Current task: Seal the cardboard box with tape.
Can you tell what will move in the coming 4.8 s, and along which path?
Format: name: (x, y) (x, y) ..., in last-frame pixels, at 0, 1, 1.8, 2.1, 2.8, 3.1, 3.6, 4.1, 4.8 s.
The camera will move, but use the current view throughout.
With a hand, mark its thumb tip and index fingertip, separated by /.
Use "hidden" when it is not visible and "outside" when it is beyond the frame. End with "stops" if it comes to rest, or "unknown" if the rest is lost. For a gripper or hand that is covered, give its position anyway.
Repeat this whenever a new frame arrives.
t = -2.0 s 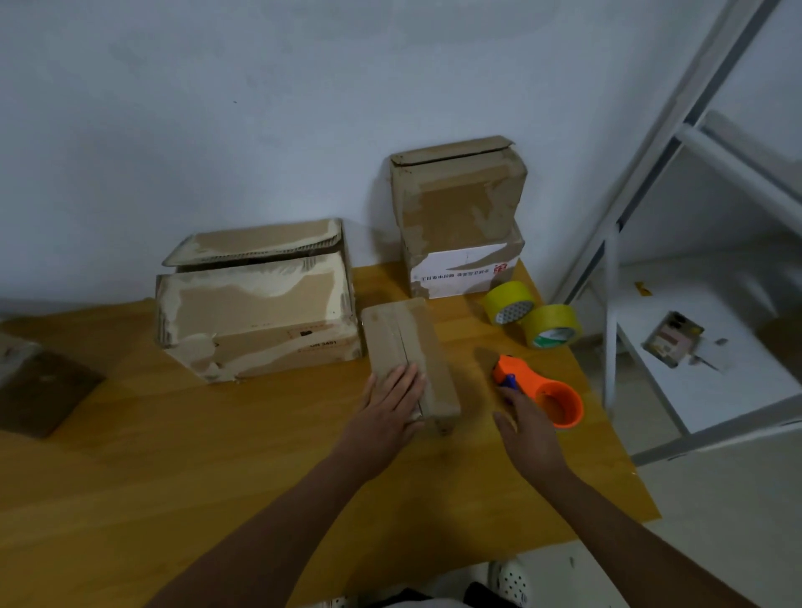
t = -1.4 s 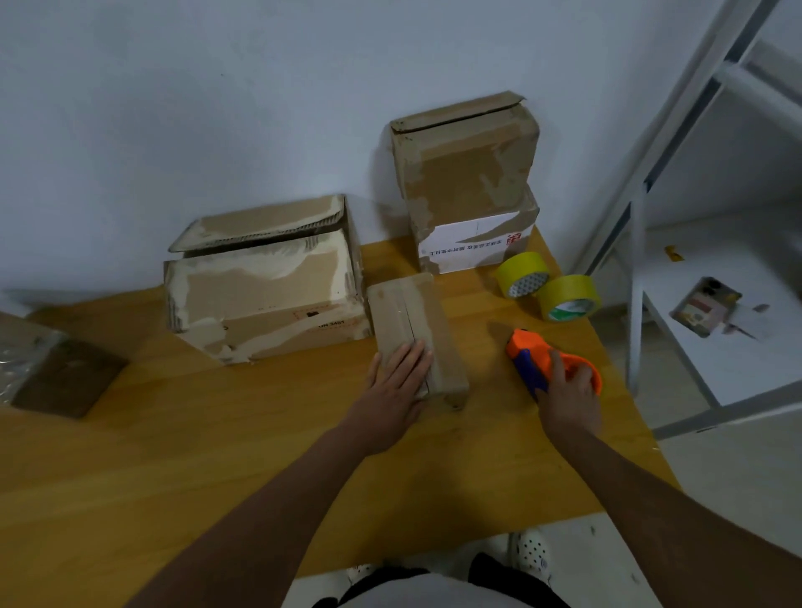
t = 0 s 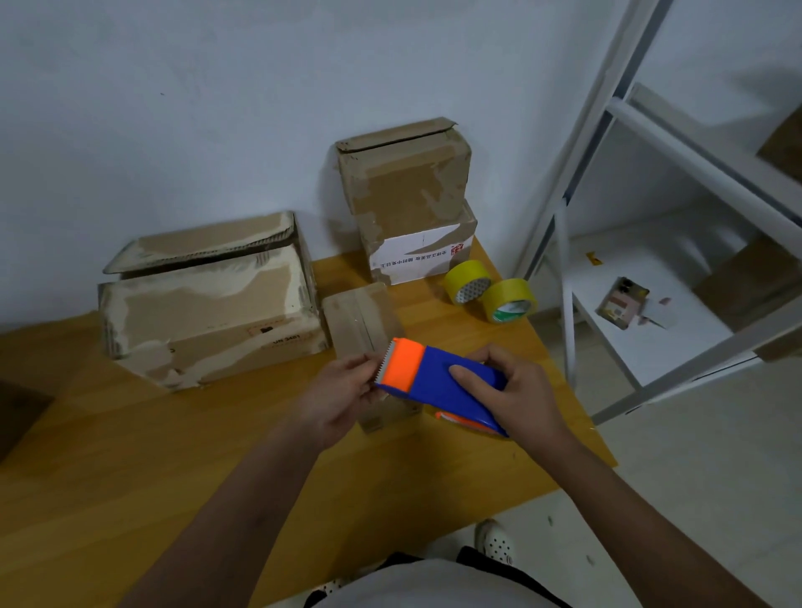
small brown cardboard box: (367, 341) (367, 341) (367, 341) (367, 341) (367, 341) (367, 341) (367, 341) (364, 335) (376, 324)
orange and blue tape dispenser: (444, 386) (479, 383) (488, 359) (483, 360) (468, 364) (466, 368) (461, 370) (462, 372) (479, 371)
left hand: (383, 358)/(395, 361) (296, 389)/(302, 398) (345, 397)/(329, 406) (349, 399)/(329, 411) (338, 378)/(317, 390) (340, 375)/(320, 388) (332, 376)/(291, 350) (390, 401)/(387, 364) (404, 353)/(402, 321)
right hand: (458, 369)/(460, 372) (478, 366)/(478, 365) (481, 338)/(485, 338) (476, 341)/(479, 341) (464, 343)/(473, 347) (462, 346)/(472, 353) (455, 346)/(466, 353) (459, 351)/(469, 357) (476, 355)/(477, 354)

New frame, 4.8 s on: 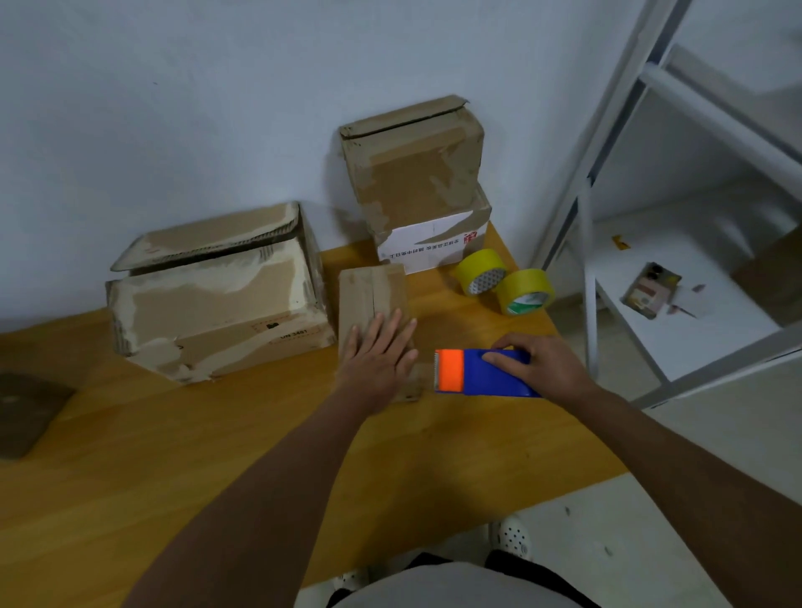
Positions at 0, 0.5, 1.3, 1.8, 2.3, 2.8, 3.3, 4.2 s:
small brown cardboard box: (377, 326) (377, 324) (376, 314) (374, 316) (374, 318) (370, 321) (370, 320) (375, 309)
orange and blue tape dispenser: (489, 372) (487, 372) (489, 352) (485, 361) stops
left hand: (411, 351)/(409, 317) (412, 352)/(409, 317) (410, 351)/(409, 318) (412, 352)/(410, 319) (406, 346)/(409, 315) (404, 358)/(409, 327) (401, 389)/(406, 339) (419, 378)/(406, 338)
right hand: (486, 355)/(487, 353) (485, 355)/(490, 351) (478, 368)/(487, 346) (445, 357)/(428, 364) (435, 371)/(431, 379) (438, 366)/(435, 378) (432, 368)/(437, 381) (426, 357)/(430, 365)

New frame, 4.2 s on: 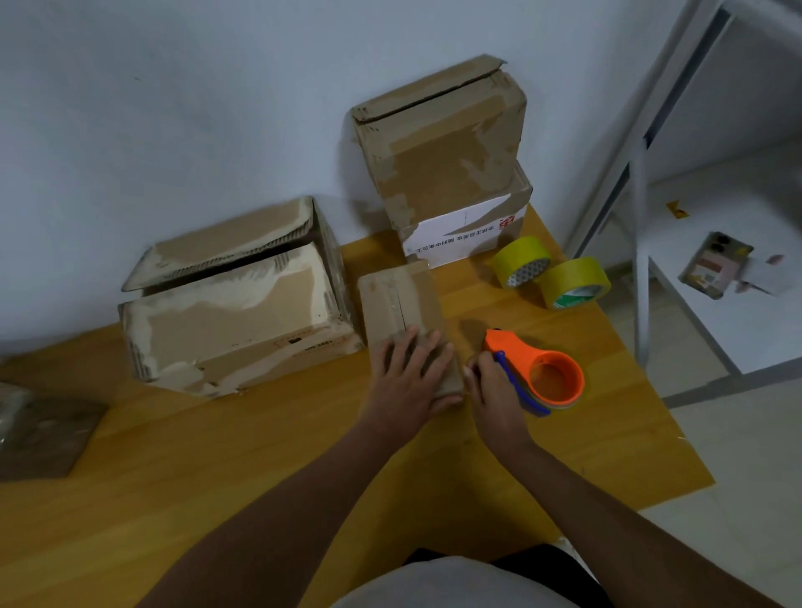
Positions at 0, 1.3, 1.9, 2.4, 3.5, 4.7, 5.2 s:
small brown cardboard box: (409, 333) (409, 329) (418, 323) (418, 322) (421, 323) (412, 357) (296, 442)
left hand: (459, 395)/(441, 348) (453, 376)/(449, 342) (348, 401)/(377, 406) (357, 408)/(366, 414) (362, 402)/(370, 387) (323, 421)/(356, 376) (316, 498)/(304, 438)
right hand: (465, 369)/(470, 379) (456, 409)/(464, 352) (394, 405)/(390, 352) (393, 401)/(388, 354) (392, 398)/(383, 351) (417, 335)/(424, 297) (314, 456)/(326, 407)

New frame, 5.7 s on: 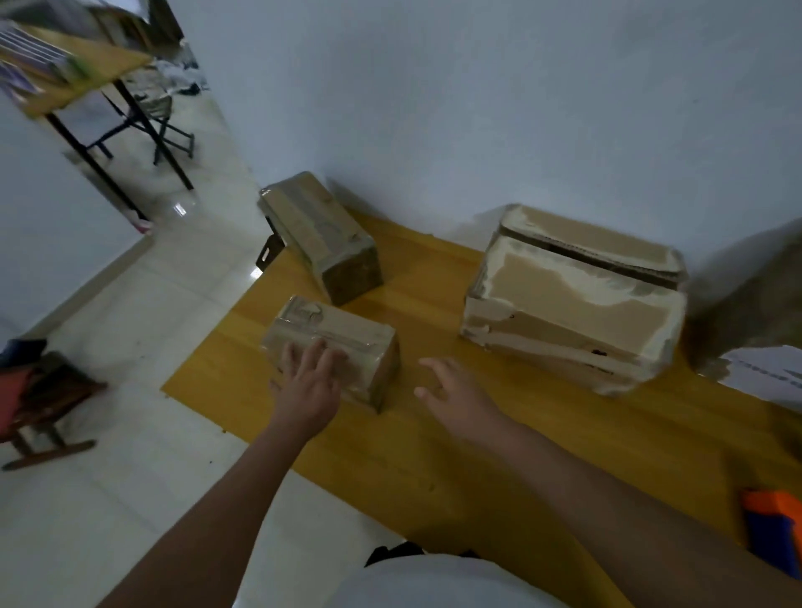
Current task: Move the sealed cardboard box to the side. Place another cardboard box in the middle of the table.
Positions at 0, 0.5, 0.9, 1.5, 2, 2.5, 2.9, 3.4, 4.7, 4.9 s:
small brown cardboard box: (332, 349) (280, 313) (328, 262) (343, 249) stops
orange and blue tape dispenser: (774, 529) (774, 529) (774, 529) (774, 529) (774, 529) (774, 529) (774, 529) (774, 529) (799, 554) (795, 549)
brown cardboard box with tape marks: (758, 288) (758, 288) (758, 288) (758, 288) (758, 288) outside outside (761, 491) (723, 489) (725, 489)
long taped cardboard box with green mark: (320, 236) (320, 236) (339, 207) (358, 201) stops
left hand: (340, 377)/(347, 357) (311, 332)/(288, 310) (353, 279)/(334, 252) (447, 274)/(444, 239) (733, 287)/(756, 267) outside outside (634, 397)/(622, 392) (678, 517)/(690, 469) (671, 518)/(687, 461)
right hand: (415, 385)/(419, 357) (382, 357)/(378, 323) (400, 337)/(404, 310) (504, 339)/(510, 311) outside outside outside (792, 507)/outside (799, 584)/outside (799, 585)/outside

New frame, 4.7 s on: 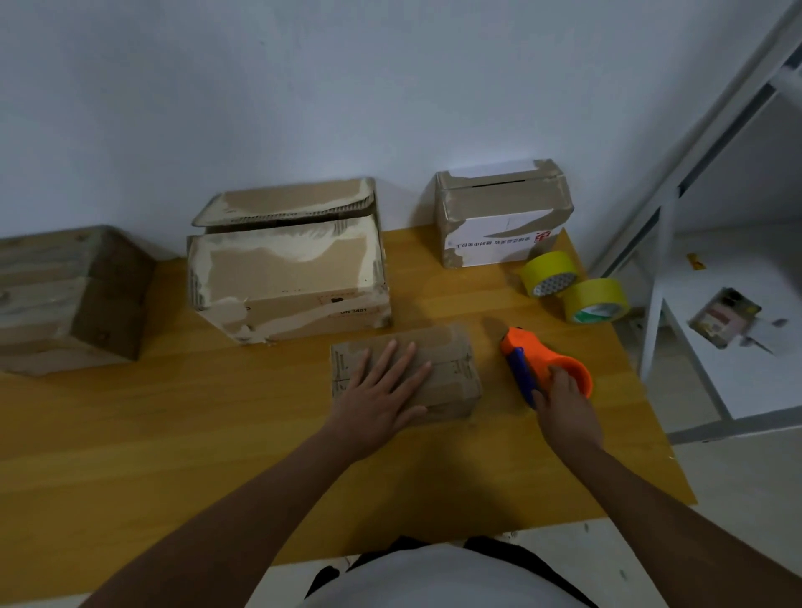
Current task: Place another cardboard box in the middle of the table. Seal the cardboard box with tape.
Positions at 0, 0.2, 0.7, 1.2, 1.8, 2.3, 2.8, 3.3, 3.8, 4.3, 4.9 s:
orange and blue tape dispenser: (544, 366) (545, 364) (511, 330) (447, 349) (450, 348) (455, 349) (457, 351) (454, 344) (471, 326) (456, 347) (454, 348)
brown cardboard box with tape marks: (405, 376) (404, 376) (427, 376) stops
left hand: (423, 406)/(425, 361) (419, 411)/(418, 356) (442, 408)/(445, 355) (388, 361)/(407, 341) (382, 319)/(404, 336) (391, 328)/(402, 333) (395, 330)/(403, 337) (382, 324)/(390, 334) (316, 328)/(324, 340) (326, 358)/(325, 362) (353, 368)/(353, 372)
right hand: (536, 393)/(552, 368) (541, 392)/(551, 372) (538, 304)/(537, 327) (459, 325)/(470, 345) (462, 318)/(461, 331) (459, 324)/(453, 320) (462, 331)/(455, 327) (454, 320)/(449, 323) (466, 304)/(462, 303) (438, 325)/(452, 326) (435, 326)/(444, 323)

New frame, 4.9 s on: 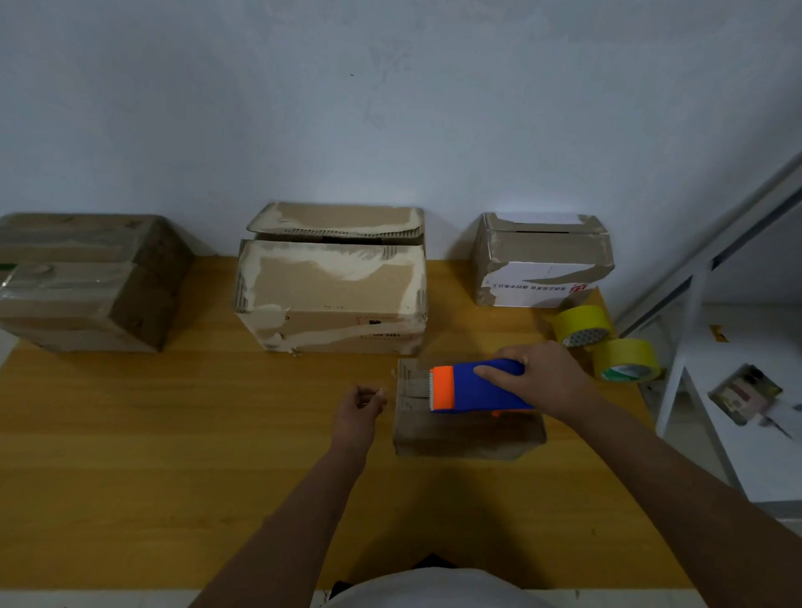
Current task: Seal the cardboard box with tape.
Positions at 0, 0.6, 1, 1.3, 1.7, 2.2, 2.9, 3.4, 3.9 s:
orange and blue tape dispenser: (486, 387) (483, 388) (480, 387) (485, 387) (488, 389) (554, 392) (567, 406) (573, 422) (588, 430)
brown cardboard box with tape marks: (466, 412) (467, 412) (465, 415) (469, 416) (472, 415) (481, 411) (487, 407) (475, 410) (481, 407)
left hand: (381, 392)/(381, 397) (403, 401)/(393, 382) (432, 421)/(414, 384) (454, 447)/(430, 354) (445, 441)/(431, 354) (438, 439)/(428, 353) (482, 453)/(476, 361) (460, 454)/(462, 370) (482, 464)/(488, 372)
right hand: (478, 364)/(483, 362) (476, 366)/(480, 363) (474, 364)/(479, 363) (473, 365)/(484, 367) (477, 364)/(493, 367) (550, 368)/(555, 365) (568, 382)/(570, 384) (579, 402)/(576, 411) (585, 412)/(586, 417)

